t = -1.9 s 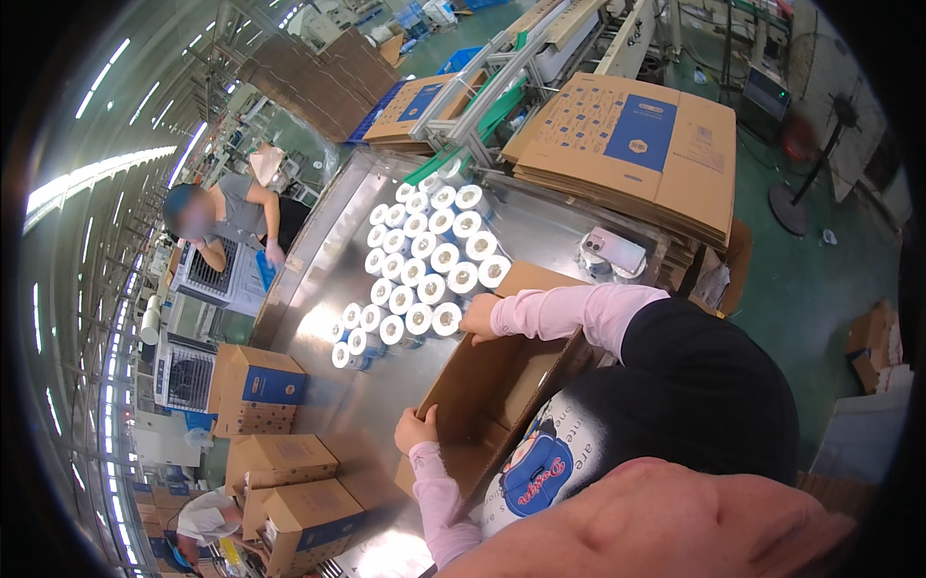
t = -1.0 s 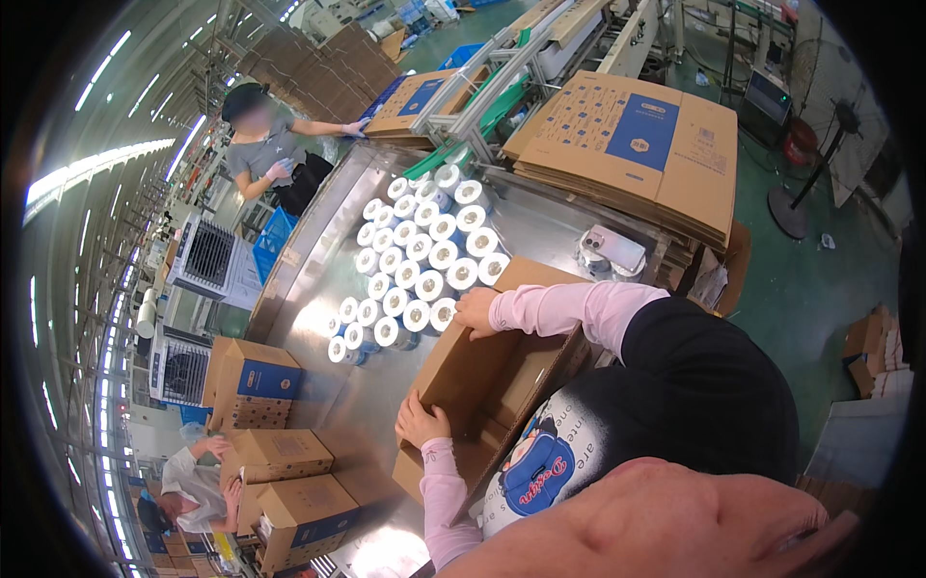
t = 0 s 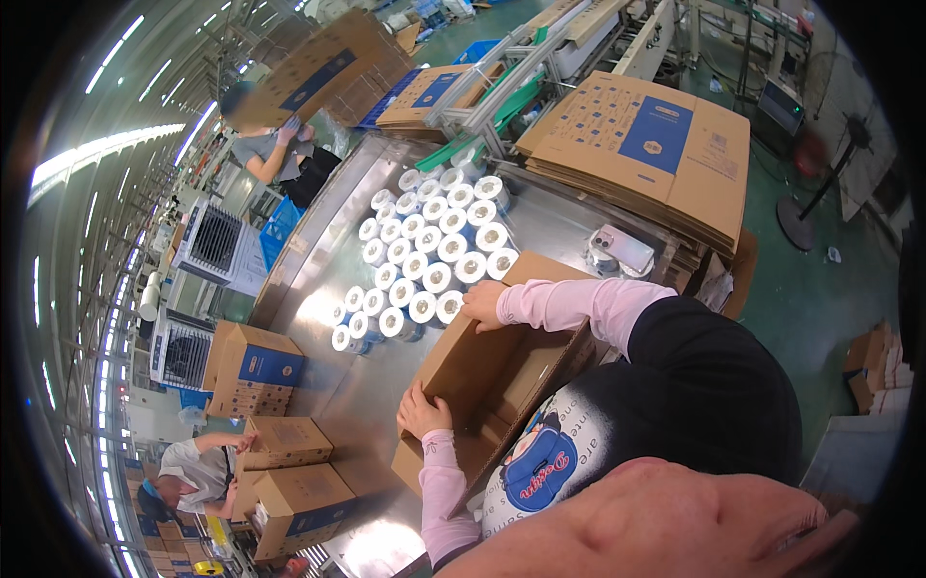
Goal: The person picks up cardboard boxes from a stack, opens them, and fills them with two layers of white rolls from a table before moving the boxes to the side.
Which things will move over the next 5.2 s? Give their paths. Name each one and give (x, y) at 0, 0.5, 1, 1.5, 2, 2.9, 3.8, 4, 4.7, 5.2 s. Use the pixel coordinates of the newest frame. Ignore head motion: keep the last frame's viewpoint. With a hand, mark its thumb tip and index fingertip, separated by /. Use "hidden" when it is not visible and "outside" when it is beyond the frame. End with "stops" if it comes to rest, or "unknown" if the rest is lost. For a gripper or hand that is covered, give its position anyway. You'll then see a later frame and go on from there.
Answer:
pair of wrapped white rolls: hidden hidden hidden hidden hidden (449, 309) (385, 325) (466, 362) (509, 366) (509, 366)
pair of wrapped white rolls: hidden hidden hidden hidden hidden (496, 257) (494, 193) (511, 291) (520, 329) (520, 329)
pair of wrapped white rolls: hidden hidden hidden hidden hidden hidden hidden hidden (461, 247) (479, 265)
left hand: (435, 399)/(418, 383) (435, 399)/(419, 382) (435, 398)/(418, 381) (435, 398)/(418, 383) (438, 394)/(420, 385) (460, 315)/(456, 301) (371, 334)/(370, 322) (448, 385)/(449, 370) (439, 310)/(434, 300) (418, 356)/(408, 342)

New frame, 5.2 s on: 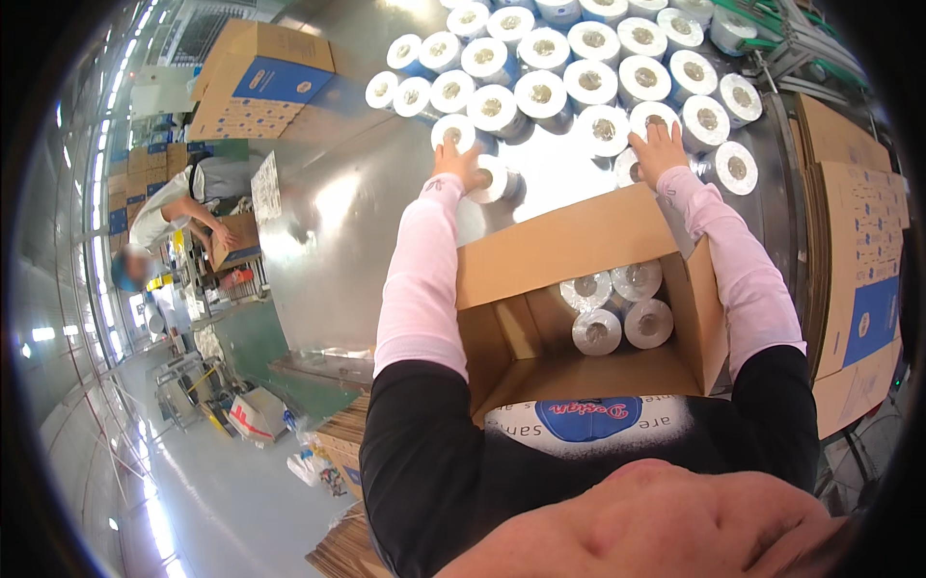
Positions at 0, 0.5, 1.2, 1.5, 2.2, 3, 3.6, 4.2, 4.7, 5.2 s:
brown cardboard box with blue label: (579, 311) (579, 311) (579, 311) (579, 311) (579, 311) (579, 311) (579, 311) (529, 318) stops
pair of wrapped white rolls: (472, 156) (475, 164) (464, 355) (475, 342) hidden hidden hidden hidden hidden hidden
pair of wrapped white rolls: (644, 147) (660, 147) (526, 330) (520, 341) (520, 341) (520, 341) (520, 341) hidden hidden hidden
pair of wrapped white rolls: hidden hidden hidden (492, 174) (565, 121) (586, 155) (420, 388) (445, 338) stops
pair of wrapped white rolls: hidden hidden hidden hidden (716, 151) (702, 249) (556, 347) (504, 347) stops
pair of wrapped white rolls: hidden hidden hidden hidden hidden hidden hidden (482, 149) (621, 120) (605, 143)
pair of wrapped white rolls: hidden hidden hidden hidden hidden hidden hidden hidden (693, 92) (676, 128)
left hand: (479, 174)/(478, 146) (458, 164)/(443, 154) (470, 369)/(476, 347) (484, 344)/(495, 323) (594, 145)/(575, 116) (583, 147)/(570, 129) (407, 391)/(412, 369) (461, 243)/(465, 223) (653, 148)/(640, 118) (618, 148)/(612, 130)
right hand: (642, 170)/(634, 137) (645, 176)/(650, 161) (539, 336)/(520, 323) (554, 319)/(532, 302) (714, 180)/(698, 156) (676, 261)/(681, 251) (556, 341)/(529, 317) (601, 293)/(595, 264) (708, 118)/(710, 104) (668, 137)/(675, 117)

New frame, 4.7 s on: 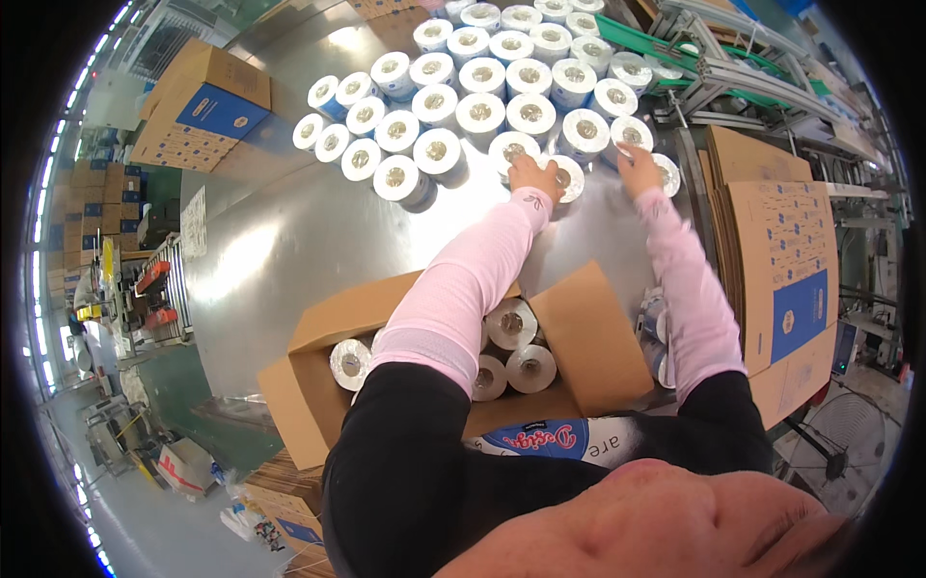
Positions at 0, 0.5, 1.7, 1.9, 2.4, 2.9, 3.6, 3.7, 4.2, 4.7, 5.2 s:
brown cardboard box with blue label: (463, 361) (463, 361) (463, 361) (463, 361) (463, 361) (463, 361) (463, 361) (463, 361) (463, 361) (446, 355) (435, 352)
pair of wrapped white rolls: (535, 166) (519, 188) (469, 365) stops
pair of wrapped white rolls: (608, 137) (589, 173) (521, 352) stops
pair of wrapped white rolls: hidden hidden (383, 179) (383, 179) (382, 171) (420, 202) (331, 420) (345, 419) (339, 390) stops
pair of wrapped white rolls: hidden hidden (567, 183) (567, 183) (555, 168) (593, 221) (392, 395) (406, 429) (411, 390) stops
pair of wrapped white rolls: hidden hidden hidden hidden hidden hidden hidden hidden (428, 169) (428, 169) (456, 174)
left hand: (565, 192)/(554, 163) (531, 193)/(527, 176) (465, 402)/(480, 380) (428, 267)/(433, 249) (401, 172)/(388, 154) (424, 203)/(410, 187) (322, 435)/(321, 420) (344, 434)/(346, 420) (341, 364)/(336, 336) (478, 197)/(459, 176) (476, 185)/(458, 164)
right hand: (620, 161)/(623, 148) (581, 181)/(590, 162) (511, 379)/(499, 362) (579, 267)/(568, 246) (566, 186)/(540, 157) (574, 248)/(577, 230) (441, 407)/(411, 391) (418, 437)/(396, 418) (429, 374)/(401, 347) (571, 278)/(570, 245) (564, 180)/(561, 156)

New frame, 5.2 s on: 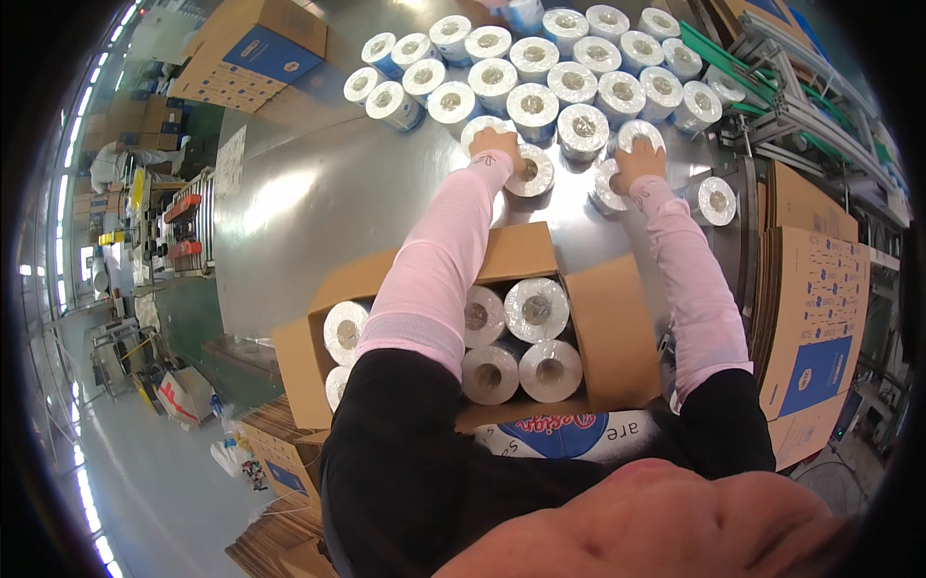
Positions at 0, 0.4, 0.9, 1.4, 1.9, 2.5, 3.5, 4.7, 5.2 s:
brown cardboard box with blue label: (463, 340) (463, 340) (463, 340) (463, 340) (472, 343) (429, 438) (405, 460) outside outside
pair of wrapped white rolls: (509, 155) (534, 145) (499, 416) (472, 385) (493, 393) (493, 393) hidden hidden hidden
pair of wrapped white rolls: (627, 165) (663, 294) (714, 204) (546, 385) (563, 413) hidden hidden hidden hidden
left hand: (528, 169)/(512, 144) (513, 149)/(497, 129) (462, 394)/(468, 363) (480, 397)/(498, 364) (315, 348)/(289, 320) (398, 433)/(384, 406) (342, 318)/(349, 285) (430, 361)/(424, 359) (446, 359)/(440, 354)
right hand: (618, 181)/(619, 156) (615, 317)/(620, 300) (750, 239)/(726, 196) (544, 396)/(540, 380) (549, 408)/(545, 382) (542, 331)/(558, 328) (620, 371)/(619, 344) (561, 315)/(556, 300) (747, 450)/(743, 456)

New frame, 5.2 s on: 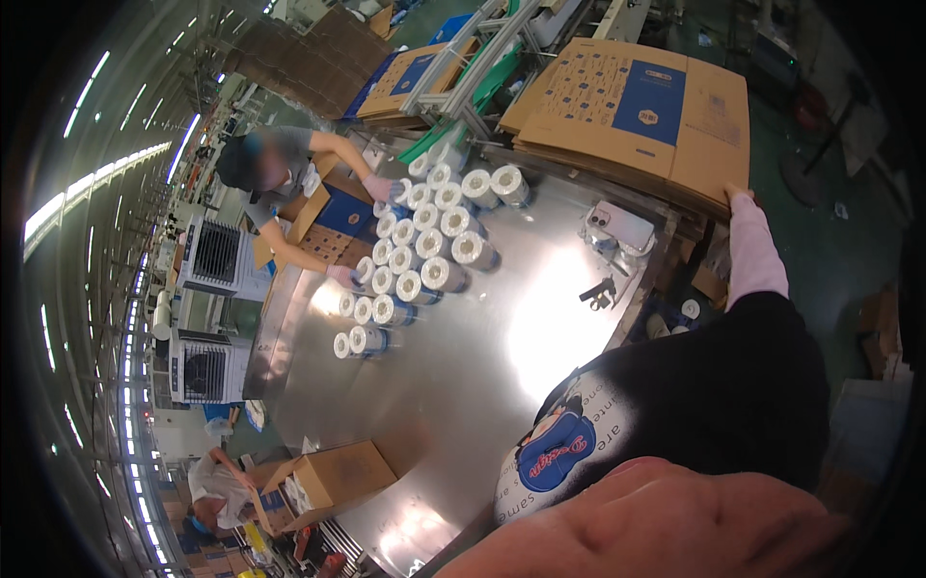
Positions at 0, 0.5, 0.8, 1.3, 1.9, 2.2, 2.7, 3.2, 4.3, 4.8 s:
brown cardboard box with blue label: (637, 113) (593, 147) (596, 145) (606, 146) (568, 164) (522, 160) (445, 400) (433, 411) (431, 433) (424, 417)
left hand: (507, 446)/(506, 454) (508, 459)/(505, 466) (513, 453)/(509, 459) (508, 452)/(503, 457) (513, 449)/(505, 452) (517, 449)/(506, 453) (338, 480)/(331, 477) (295, 490)/(273, 501) (341, 544)/(317, 559) (386, 522)/(379, 537)
right hand: (701, 202)/(711, 207) (686, 190)/(692, 195) (700, 211)/(702, 219) (673, 224)/(670, 225) (621, 198)/(613, 197) (616, 216)/(600, 203) (563, 330)/(547, 325) (452, 308)/(410, 320) (473, 366)/(445, 342) (463, 380)/(470, 352)

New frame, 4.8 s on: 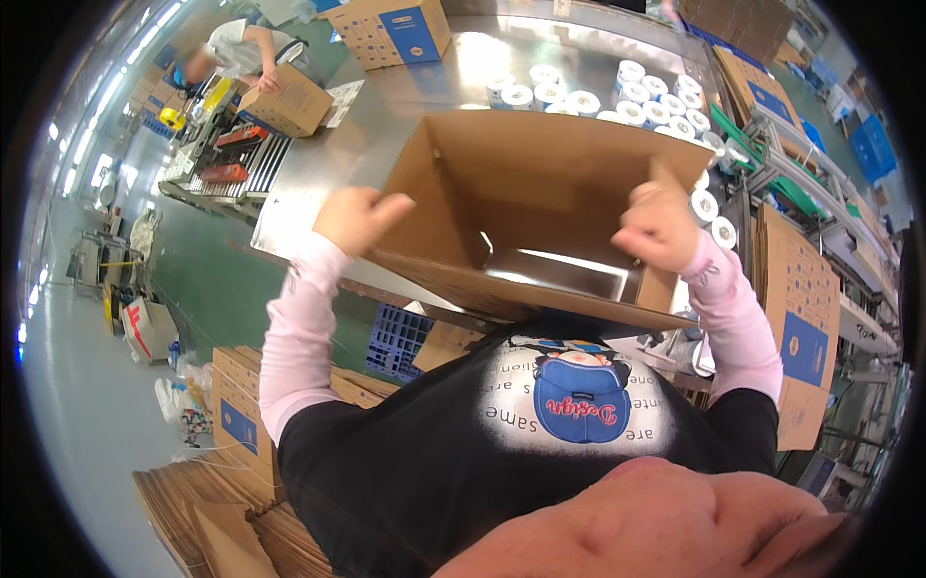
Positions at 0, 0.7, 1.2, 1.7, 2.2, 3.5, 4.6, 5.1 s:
brown cardboard box with blue label: (535, 217) (563, 212) (628, 249) (539, 211) (567, 250) (575, 270) (600, 252) (600, 252)
pair of wrapped white rolls: hidden hidden hidden hidden hidden (617, 172) (560, 190) (548, 267)
pair of wrapped white rolls: hidden hidden hidden hidden hidden (643, 199) (694, 160) (666, 273)
left hand: (408, 212)/(377, 211) (446, 163)/(427, 144) (490, 272)/(499, 270) (599, 232)/(600, 225) (417, 187)/(414, 195) (530, 219)/(544, 209) (573, 180)/(583, 162) (557, 276)/(562, 262)
right hand: (612, 250)/(638, 251) (637, 184)/(647, 145) (750, 261)/(744, 256) (688, 221)/(665, 213) (697, 253)/(704, 227) (607, 232)/(608, 234) (710, 170)/(700, 158) (676, 279)/(670, 268)

